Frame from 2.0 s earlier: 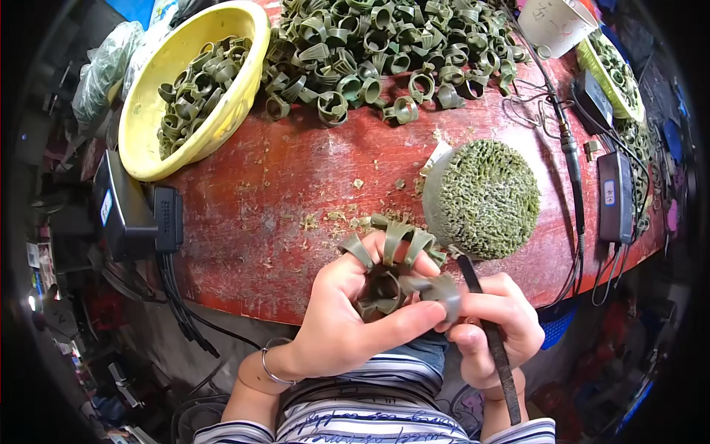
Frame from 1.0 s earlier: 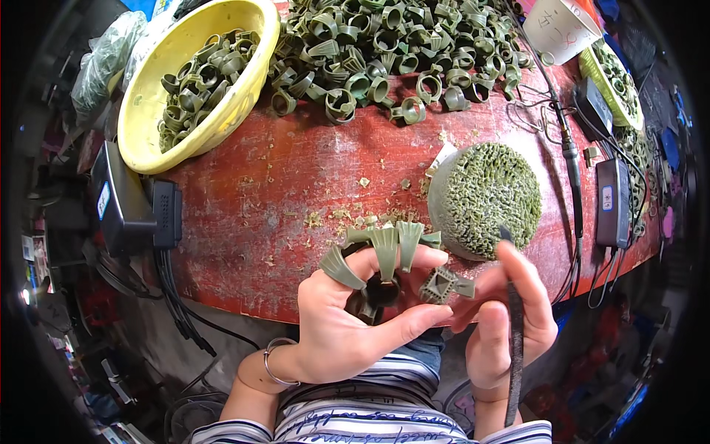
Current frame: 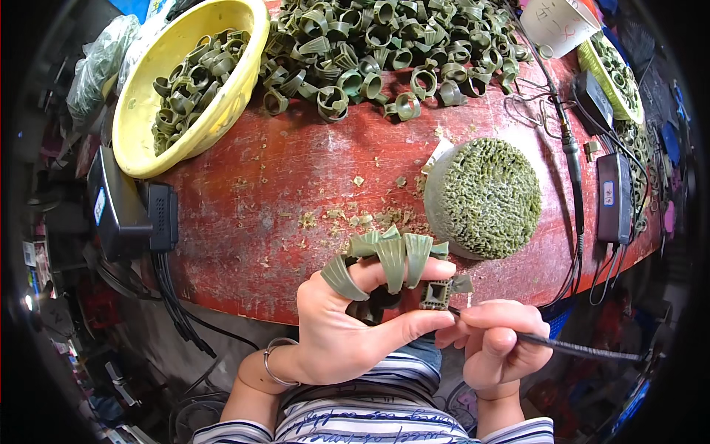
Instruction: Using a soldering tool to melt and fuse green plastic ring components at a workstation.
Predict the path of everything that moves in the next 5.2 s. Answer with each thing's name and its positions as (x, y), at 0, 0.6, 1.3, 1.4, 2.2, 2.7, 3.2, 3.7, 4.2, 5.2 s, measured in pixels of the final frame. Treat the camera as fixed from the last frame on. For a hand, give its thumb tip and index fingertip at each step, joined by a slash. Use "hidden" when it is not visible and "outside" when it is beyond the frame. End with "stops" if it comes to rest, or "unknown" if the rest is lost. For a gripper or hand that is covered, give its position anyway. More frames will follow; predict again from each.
flat dark metal carving knife: (546, 342) (532, 354) (511, 309) (509, 309) (391, 175) (428, 282) (494, 313) (497, 326) (517, 306) (517, 328)
bunch of green plastic rings: (379, 272) (393, 274) (382, 268) (377, 267) (262, 211) (279, 212) (332, 242) (359, 245) (353, 251) (369, 245)
green plastic ring with square head: (439, 293) (441, 295) (450, 281) (446, 279) (302, 216) hidden hidden hidden hidden hidden
ribbed green plastic ring: (333, 102) (333, 102) (333, 102) (333, 102) (329, 101) (360, 220) (402, 269) (428, 282) (425, 282) (445, 257)
left hand: (439, 324)/(430, 273) (444, 323)/(451, 271) (449, 309)/(445, 249) (445, 308)/(435, 247) (292, 223)/(290, 193) (318, 258)/(327, 190) (396, 307)/(398, 229) (400, 290)/(415, 237) (386, 298)/(401, 272) (418, 289)/(421, 261)
right hand: (491, 338)/(469, 311) (484, 364)/(489, 316) (467, 291)/(488, 247) (462, 291)/(482, 249) (349, 112)/(358, 98) (395, 246)/(386, 216) (433, 295)/(465, 250) (446, 303)/(458, 273) (488, 283)/(492, 223) (455, 313)/(471, 277)

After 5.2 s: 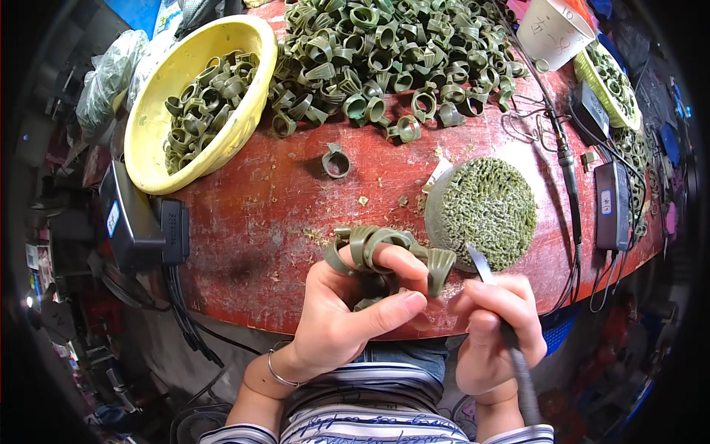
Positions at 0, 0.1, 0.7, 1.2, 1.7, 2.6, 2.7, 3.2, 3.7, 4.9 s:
flat dark metal carving knife: (508, 333) (473, 327) (468, 345) (532, 348) (529, 347) (542, 333) (536, 335) (539, 351) (535, 359) (506, 343)
bunch of green plastic rings: (371, 260) (373, 264) (372, 271) (356, 281) (390, 268) (405, 283) (403, 284) (411, 293) (415, 290) (376, 277)
ribbed green plastic ring: (439, 270) (443, 278) (427, 298) (428, 312) (434, 303) (439, 318) (435, 319) (439, 326) (447, 328) (455, 305)
left hand: (415, 299)/(418, 273) (421, 297)/(422, 279) (423, 326)/(428, 266) (431, 342)/(422, 292) (427, 313)/(434, 273) (434, 293)/(446, 297) (433, 294)/(446, 299) (433, 293)/(451, 306) (444, 308)/(451, 307) (443, 330)/(437, 280)
right hand: (450, 320)/(464, 287) (427, 309)/(451, 278) (417, 329)/(433, 305) (461, 344)/(457, 328) (458, 338)/(464, 315) (488, 331)/(483, 317) (491, 334)/(484, 316) (490, 354)/(480, 335) (488, 346)/(487, 331) (453, 322)/(484, 296)

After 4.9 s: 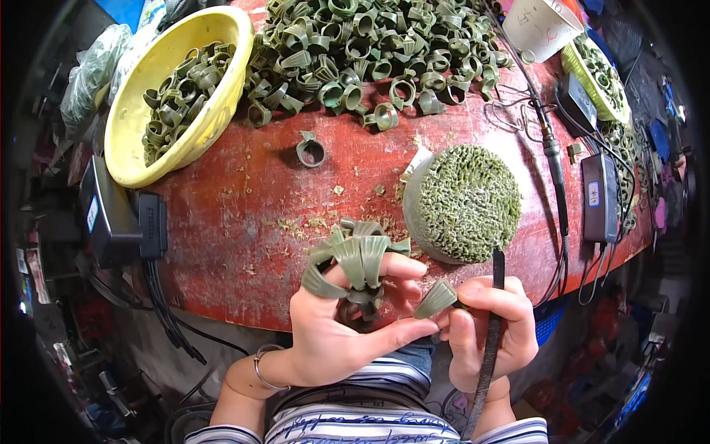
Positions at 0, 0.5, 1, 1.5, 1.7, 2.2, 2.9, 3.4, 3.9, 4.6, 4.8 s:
flat dark metal carving knife: (493, 339) (474, 332) (422, 231) (424, 255) (470, 260) (496, 292) (513, 349) (516, 354) (519, 343) (465, 340) (467, 333)
bunch of green plastic rings: (353, 269) (344, 265) (261, 242) (237, 235) (273, 241) (295, 248) (320, 259) (324, 259) (341, 267) stops
ribbed green plastic ring: (436, 299) (406, 284) (276, 225) hidden hidden hidden hidden hidden hidden hidden hidden
grey-green plastic ring: (311, 151) (311, 151) (311, 151) (322, 223) (365, 267) (363, 280) (397, 297) (403, 294) (420, 306) (416, 300) (417, 295)
left hand: (425, 324)/(417, 272) (388, 311)/(385, 288) (272, 250)/(291, 215) (264, 243)/(271, 201) (333, 276)/(334, 241) (339, 298)/(338, 268) (389, 320)/(392, 271) (398, 323)/(393, 264) (405, 325)/(409, 278) (401, 330)/(398, 269) (411, 328)/(411, 270)
right hand: (436, 316)/(468, 289) (417, 310)/(441, 280) (352, 172)/(344, 153) (342, 201)/(343, 203) (372, 231)/(369, 238) (456, 261)/(458, 197) (452, 337)/(441, 313) (457, 372)/(452, 323) (501, 343)/(477, 299) (409, 322)/(418, 303) (408, 315)/(419, 296)

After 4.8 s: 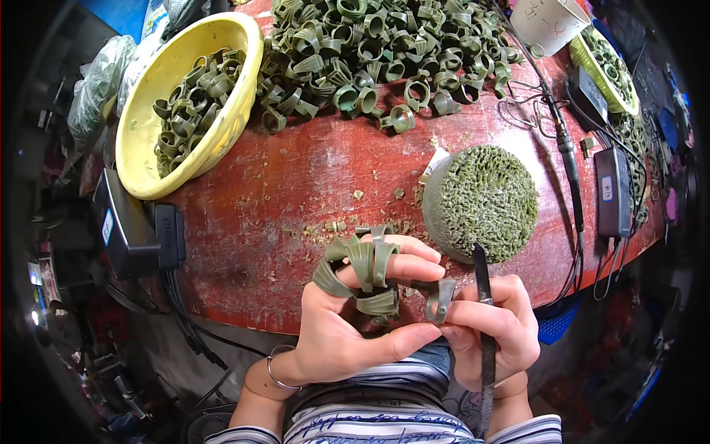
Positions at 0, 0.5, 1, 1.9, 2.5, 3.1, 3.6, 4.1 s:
flat dark metal carving knife: (488, 336) (489, 331) (579, 298) (607, 302) (609, 339) (603, 345) (609, 336) (573, 195)
bunch of green plastic rings: (359, 272) (360, 276) (358, 263) (368, 255) (370, 260) (374, 262) (379, 258) (360, 259)
grey-green plastic ring: (439, 300) (442, 298) (419, 286) (421, 270) (422, 273) (425, 276) (430, 272) (418, 275)
black soldering iron: (567, 151) (567, 151) (567, 151) (550, 252) (553, 290) (539, 302) (570, 273) (570, 150)
left hand: (433, 333)/(433, 276) (433, 328)/(432, 274) (433, 309)/(427, 263) (434, 297)/(431, 252) (433, 303)/(435, 255) (432, 303)/(441, 254) (434, 302)/(440, 252) (426, 301)/(424, 253)
right hand: (430, 319)/(442, 302) (438, 317)/(452, 299) (581, 213)/(568, 203) (591, 293)/(577, 247) (583, 331)/(583, 278) (566, 337)/(563, 294) (594, 291)/(597, 248) (573, 167)/(580, 144)

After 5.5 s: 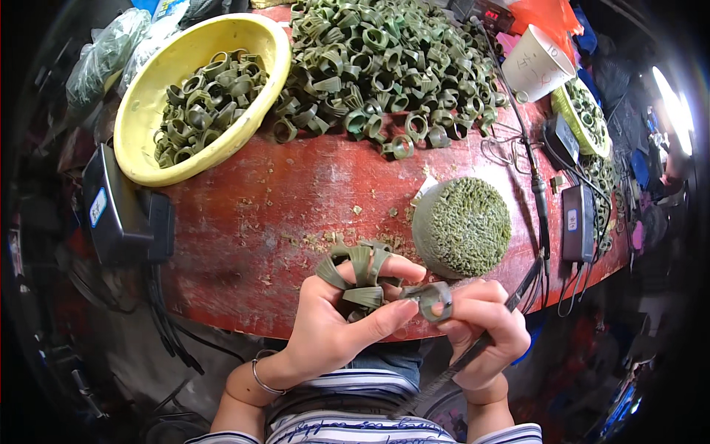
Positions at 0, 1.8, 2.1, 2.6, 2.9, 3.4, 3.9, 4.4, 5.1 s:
flat dark metal carving knife: (481, 342) (497, 328) (505, 344) (473, 311) (477, 309) (480, 305) (500, 352) (501, 334) (487, 317)
bunch of green plastic rings: (355, 277) (335, 266) (338, 270) (338, 275) (346, 273) (350, 280) (337, 286) (344, 281) (366, 272)
grey-green plastic ring: (434, 301) (381, 318) (382, 321) (390, 320) (389, 318) (395, 325) (388, 327) (386, 323) (399, 317)
olive green plastic ring: (399, 147) (404, 293) (407, 297) (428, 292) (434, 295) (436, 298) (423, 289) (429, 291) (443, 289)
left hand: (412, 310)/(415, 279) (408, 319)/(406, 263) (409, 321)/(412, 265) (403, 310)/(409, 263) (407, 313)/(412, 275) (417, 323)/(417, 289) (408, 319)/(407, 296) (414, 320)/(405, 296) (432, 317)/(426, 262)
right hand: (431, 322)/(445, 306) (495, 340)/(470, 290) (440, 337)/(443, 309) (427, 306)/(434, 290) (442, 305)/(441, 297) (464, 293)/(450, 300) (484, 354)/(472, 318) (485, 336)/(456, 317) (439, 303)/(460, 283)

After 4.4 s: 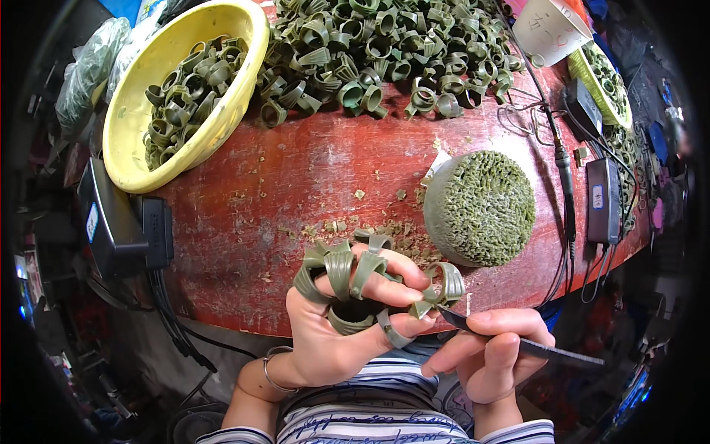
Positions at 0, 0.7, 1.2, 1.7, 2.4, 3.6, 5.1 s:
flat dark metal carving knife: (521, 344) (508, 320) (554, 307) (568, 220) (590, 312) (590, 338) (584, 332)
bunch of green plastic rings: (344, 282) (368, 270) (387, 262) (371, 253) (356, 259) (374, 264) (377, 264)
grey-green plastic ring: (392, 329) (407, 322) (417, 309) (410, 288) (404, 300) (431, 293) (433, 295)
olive green plastic ring: (443, 286) (463, 281) (456, 278) (427, 255) (422, 271) (443, 273) (443, 275)
black soldering iron: (564, 165) (564, 165) (564, 165) (561, 165) (546, 264) (540, 297) (580, 254)
left hand: (425, 324)/(414, 299) (445, 320)/(438, 255) (441, 301)/(442, 279) (409, 276)/(420, 261) (422, 295)/(409, 258) (430, 298)/(442, 260) (432, 295)/(442, 255)
right hand: (503, 347)/(472, 320) (454, 302)/(477, 281) (541, 257)/(545, 235) (563, 181)/(569, 164) (578, 310)/(571, 260) (559, 322)/(560, 286) (585, 273)/(595, 236)

